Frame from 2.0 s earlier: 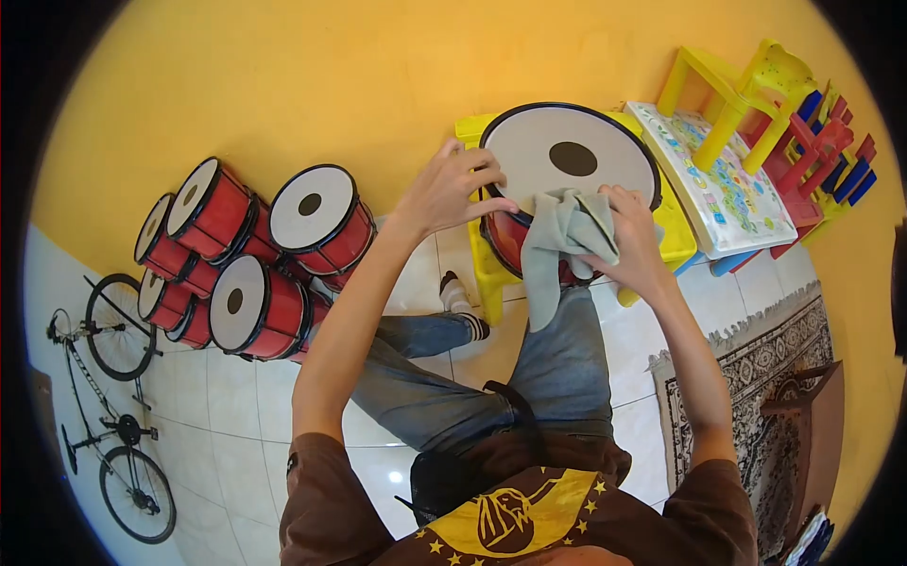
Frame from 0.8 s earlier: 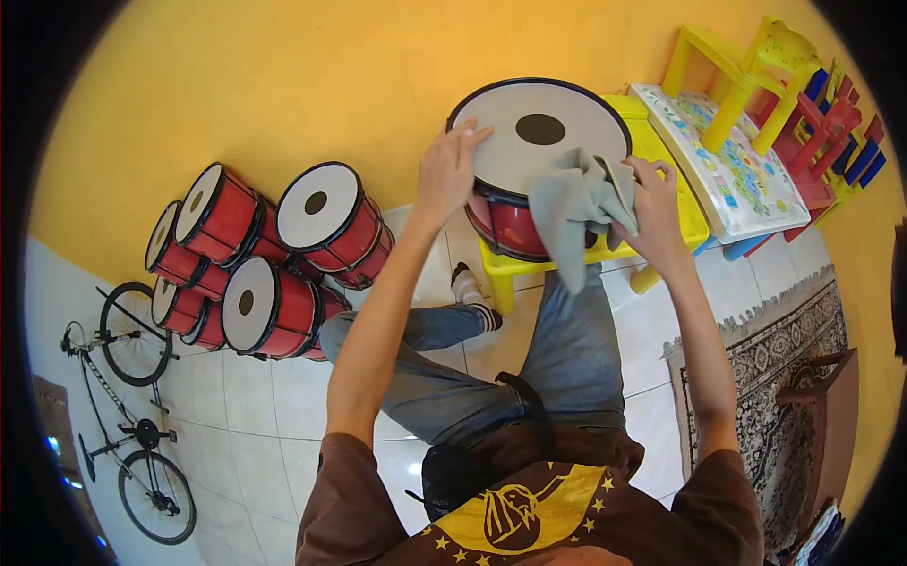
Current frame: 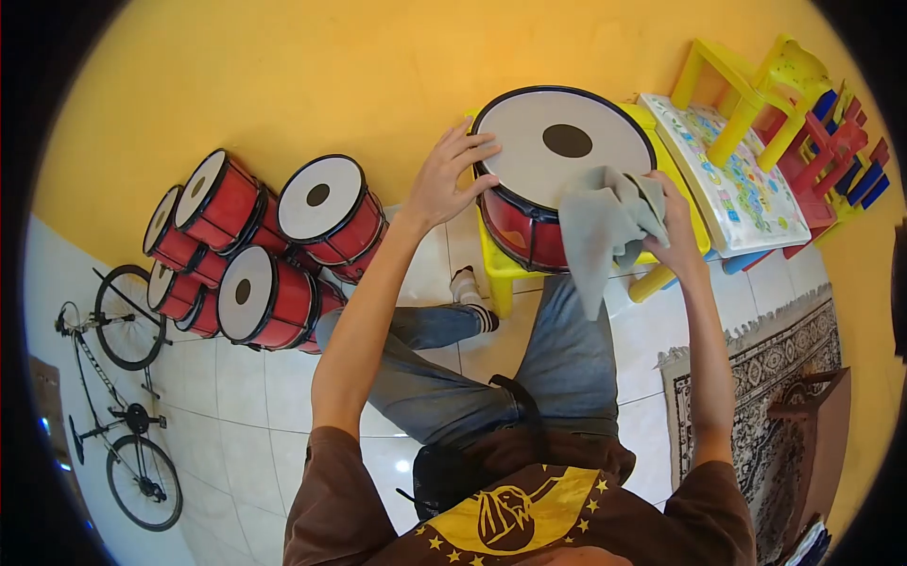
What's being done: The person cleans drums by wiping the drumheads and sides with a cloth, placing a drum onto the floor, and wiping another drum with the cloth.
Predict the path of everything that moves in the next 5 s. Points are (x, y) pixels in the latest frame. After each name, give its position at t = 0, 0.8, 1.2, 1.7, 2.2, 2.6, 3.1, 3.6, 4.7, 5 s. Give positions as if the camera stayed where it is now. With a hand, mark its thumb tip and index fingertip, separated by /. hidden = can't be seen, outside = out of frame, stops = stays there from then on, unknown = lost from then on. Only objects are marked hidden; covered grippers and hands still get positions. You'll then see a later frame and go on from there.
grey-green cloth: (609, 222) (595, 217) (545, 219) (612, 221) (527, 214) (615, 215) (585, 217) (584, 219) (553, 213) (596, 213)
left hand: (500, 182)/(499, 149) (501, 180)/(501, 160) (506, 197)/(504, 185) (496, 180)/(494, 164) (502, 192)/(500, 175) (542, 204)/(514, 187) (534, 200)/(534, 190) (514, 196)/(516, 179) (511, 194)/(517, 187) (503, 184)/(505, 171)
right hand: (632, 233)/(632, 193) (620, 237)/(622, 199) (561, 232)/(570, 200) (633, 243)/(638, 204) (547, 233)/(563, 205) (637, 240)/(644, 205) (619, 239)/(619, 202) (608, 243)/(622, 211) (574, 232)/(582, 199) (623, 240)/(628, 202)

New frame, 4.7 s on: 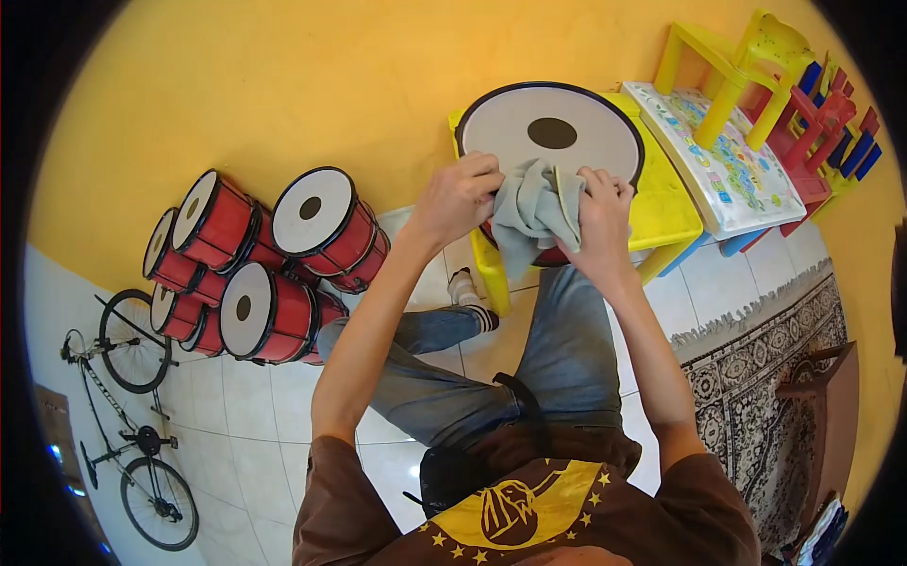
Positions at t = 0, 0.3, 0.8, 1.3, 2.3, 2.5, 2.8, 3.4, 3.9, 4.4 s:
grey-green cloth: (536, 208) (580, 204) (567, 213) (600, 207) (580, 208) (540, 208) (570, 205) (594, 210) (606, 210) (595, 211)
left hand: (493, 193)/(498, 185) (484, 184)/(485, 171) (509, 203)/(511, 190) (497, 195)/(491, 177) (495, 187)/(496, 175) (507, 194)/(508, 186) (496, 184)/(499, 175) (483, 202)/(490, 181) (542, 212)/(552, 189) (535, 204)/(544, 197)
right hand: (559, 225)/(564, 192) (609, 229)/(611, 191) (597, 234)/(599, 194) (620, 213)/(625, 183) (605, 224)/(608, 190) (565, 222)/(571, 191) (600, 221)/(602, 190) (613, 221)/(614, 194) (624, 223)/(628, 193) (618, 230)/(619, 198)

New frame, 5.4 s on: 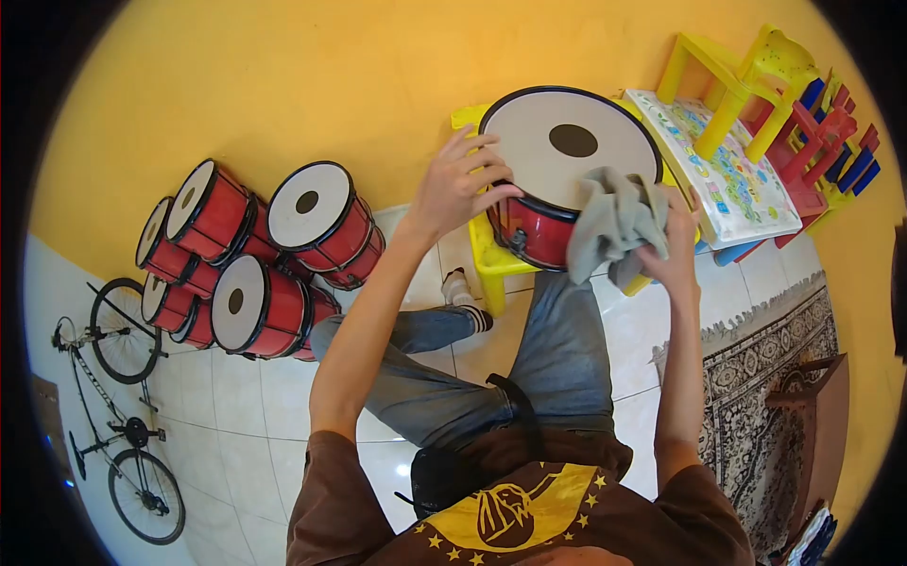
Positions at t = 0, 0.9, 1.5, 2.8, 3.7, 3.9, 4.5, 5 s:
grey-green cloth: (618, 221) (617, 211) (597, 219) (595, 217) (606, 222) (589, 221) (607, 215) (585, 217)
left hand: (515, 188)/(504, 175) (542, 202)/(536, 189) (543, 212)/(540, 201) (511, 198)/(504, 184) (508, 204)/(504, 190) (527, 211)/(521, 198) (513, 187)/(511, 174) (520, 208)/(516, 185)
right hand: (633, 237)/(637, 202) (638, 226)/(643, 193) (614, 232)/(618, 199) (616, 231)/(622, 200) (623, 237)/(631, 205) (607, 234)/(614, 203) (622, 240)/(630, 198) (605, 234)/(617, 202)

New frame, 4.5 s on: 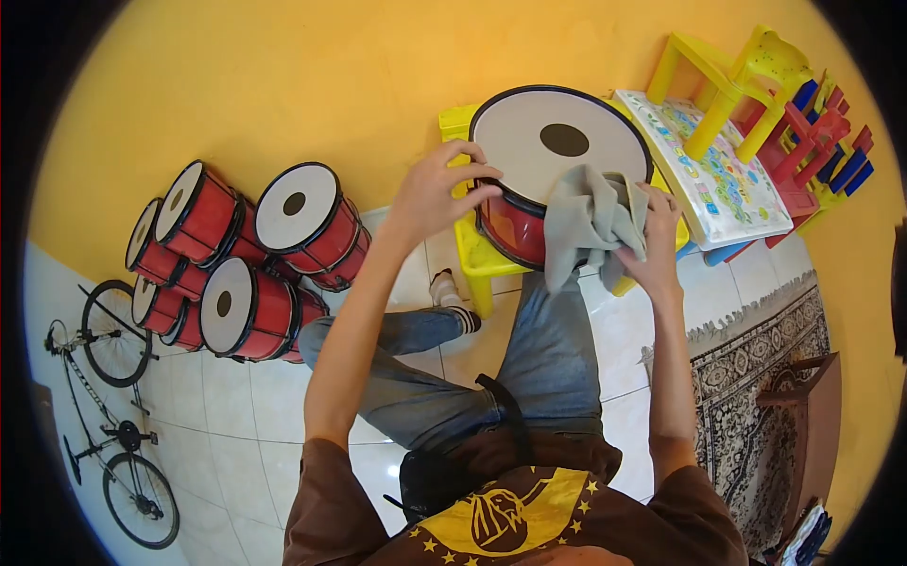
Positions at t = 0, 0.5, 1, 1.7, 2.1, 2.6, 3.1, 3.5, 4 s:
grey-green cloth: (594, 218) (571, 220) (594, 207) (544, 189) (602, 193) (595, 200) (575, 206) (600, 212) (598, 221)
red drum with white head: (560, 164) (550, 165) (544, 163) (544, 139) (543, 155) (541, 155) (544, 154) (553, 161) (554, 164)
left hand: (498, 190)/(495, 176) (505, 211)/(501, 188) (504, 198)/(504, 151) (495, 182)/(508, 169) (540, 195)/(525, 186) (486, 188)/(490, 170) (515, 207)/(519, 186) (540, 223)/(542, 188) (520, 216)/(508, 185)
right hand: (609, 242)/(617, 201) (591, 237)/(604, 204) (624, 215)/(621, 176) (564, 205)/(568, 171) (621, 211)/(619, 173) (617, 218)/(619, 175) (594, 223)/(599, 181) (616, 232)/(621, 190) (625, 237)/(628, 189)

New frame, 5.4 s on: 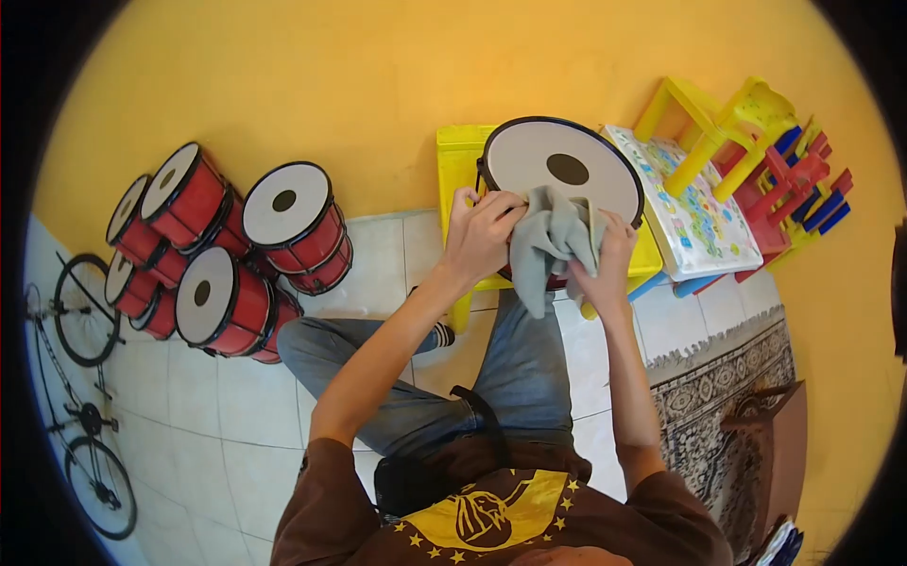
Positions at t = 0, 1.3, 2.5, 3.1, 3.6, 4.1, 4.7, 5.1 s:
grey-green cloth: (554, 238) (588, 237) (573, 244) (563, 243) (574, 232) (544, 234) (585, 241) (554, 248)
red drum with white head: (563, 185) (551, 190) (546, 194) (551, 190) (554, 183) (558, 183) (551, 192) (554, 192)
left hand: (512, 225)/(526, 210) (502, 217)/(496, 185) (514, 230)/(515, 216) (511, 224)/(523, 215) (498, 210)/(508, 185) (507, 225)/(517, 211) (503, 230)/(507, 200) (511, 240)/(519, 229)
right hand: (569, 258)/(580, 220) (607, 259)/(615, 222) (581, 253)/(603, 220) (578, 254)/(590, 225) (591, 256)/(603, 218) (559, 251)/(574, 219) (600, 258)/(610, 222) (561, 253)/(579, 219)

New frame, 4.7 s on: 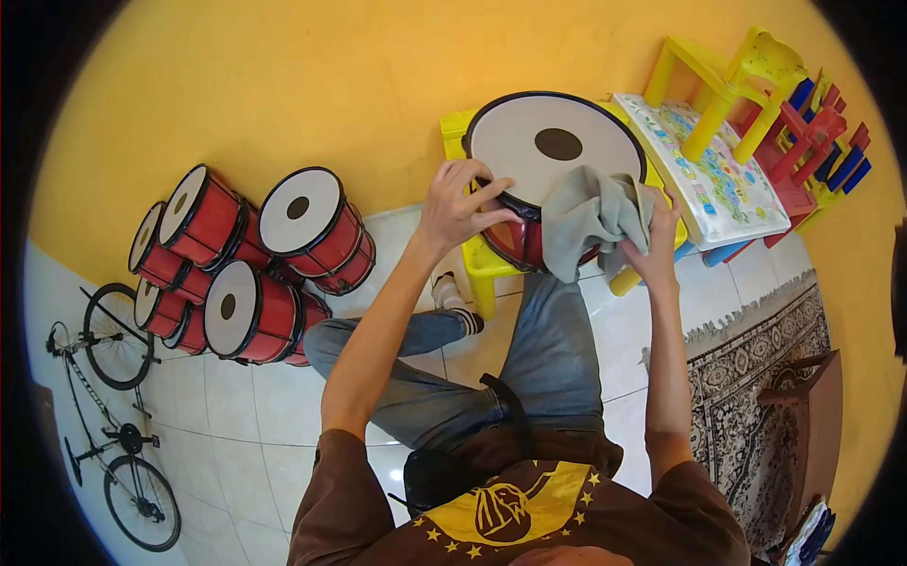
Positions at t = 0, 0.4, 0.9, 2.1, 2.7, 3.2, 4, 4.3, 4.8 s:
grey-green cloth: (597, 216) (564, 227) (568, 227) (565, 209) (519, 206) (560, 216) (541, 219) (530, 221) (576, 224)
red drum with white head: (554, 168) (558, 168) (550, 171) (540, 158) (544, 157) (537, 163) (547, 163) stops
left hand: (510, 214)/(509, 182) (518, 224)/(525, 211) (492, 210)/(488, 180) (523, 210)/(519, 186) (499, 205)/(499, 184) (495, 208)/(486, 172) (494, 211)/(491, 179) (500, 210)/(497, 183) (508, 221)/(503, 187)
right hand: (615, 233)/(622, 195) (572, 232)/(587, 194) (588, 247)/(601, 209) (574, 225)/(586, 189) (527, 218)/(537, 186) (582, 232)/(591, 191) (566, 234)/(574, 198) (554, 232)/(560, 198) (598, 230)/(606, 198)

